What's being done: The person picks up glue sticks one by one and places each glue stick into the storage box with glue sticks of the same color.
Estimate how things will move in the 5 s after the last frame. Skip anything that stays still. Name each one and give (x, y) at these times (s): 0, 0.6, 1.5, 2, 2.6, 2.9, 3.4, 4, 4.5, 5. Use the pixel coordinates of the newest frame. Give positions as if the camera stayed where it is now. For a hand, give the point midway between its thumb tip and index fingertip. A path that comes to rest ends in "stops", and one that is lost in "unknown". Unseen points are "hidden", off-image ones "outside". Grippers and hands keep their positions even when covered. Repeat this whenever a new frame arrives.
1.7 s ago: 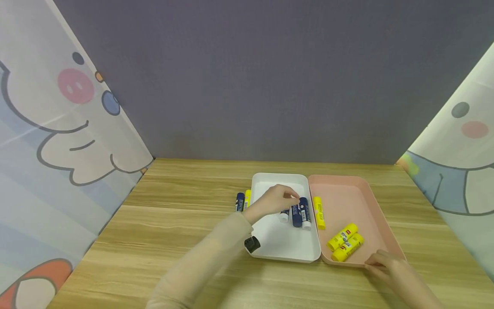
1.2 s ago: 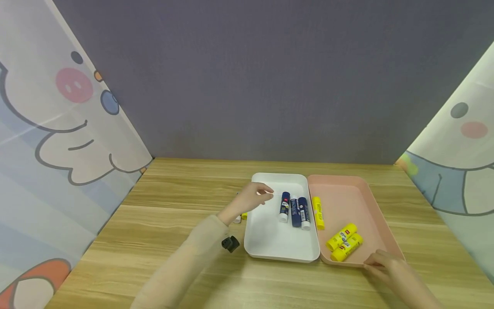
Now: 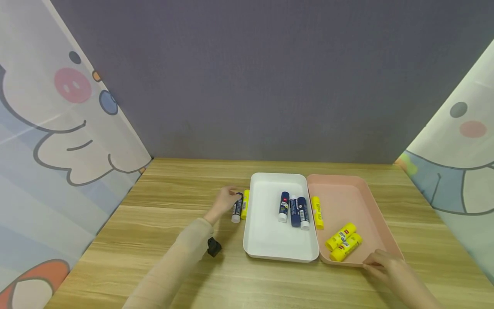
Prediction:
dark blue glue stick: (238, 208) (238, 208) (238, 207) (237, 209) (236, 203) (239, 198) (249, 195) (268, 194) (276, 196) (275, 201)
left hand: (237, 195) (236, 198) (238, 206) (237, 207) (237, 202) (238, 196) (250, 191) (270, 194) (278, 195) (276, 198)

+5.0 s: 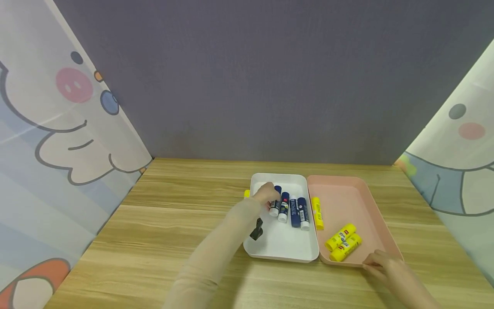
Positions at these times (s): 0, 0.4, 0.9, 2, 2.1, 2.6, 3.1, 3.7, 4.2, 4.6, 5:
left hand: (276, 198) (274, 199) (279, 193) (257, 185) (254, 185) (244, 188) (241, 196) (244, 202) (242, 202) (241, 201) (245, 203)

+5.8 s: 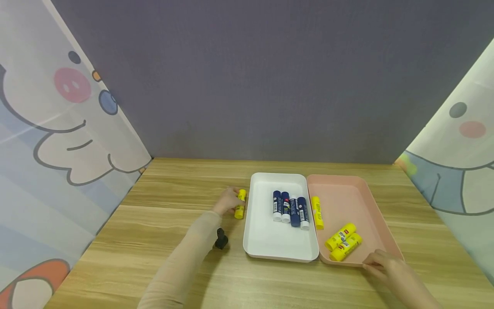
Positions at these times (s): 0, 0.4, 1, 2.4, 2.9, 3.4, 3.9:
yellow glue stick: (241, 204) (240, 202) (243, 195) (299, 200) (320, 210) (331, 220) (333, 228)
left hand: (241, 202) (238, 198) (242, 190) (304, 196) (326, 208) (337, 218) (335, 222)

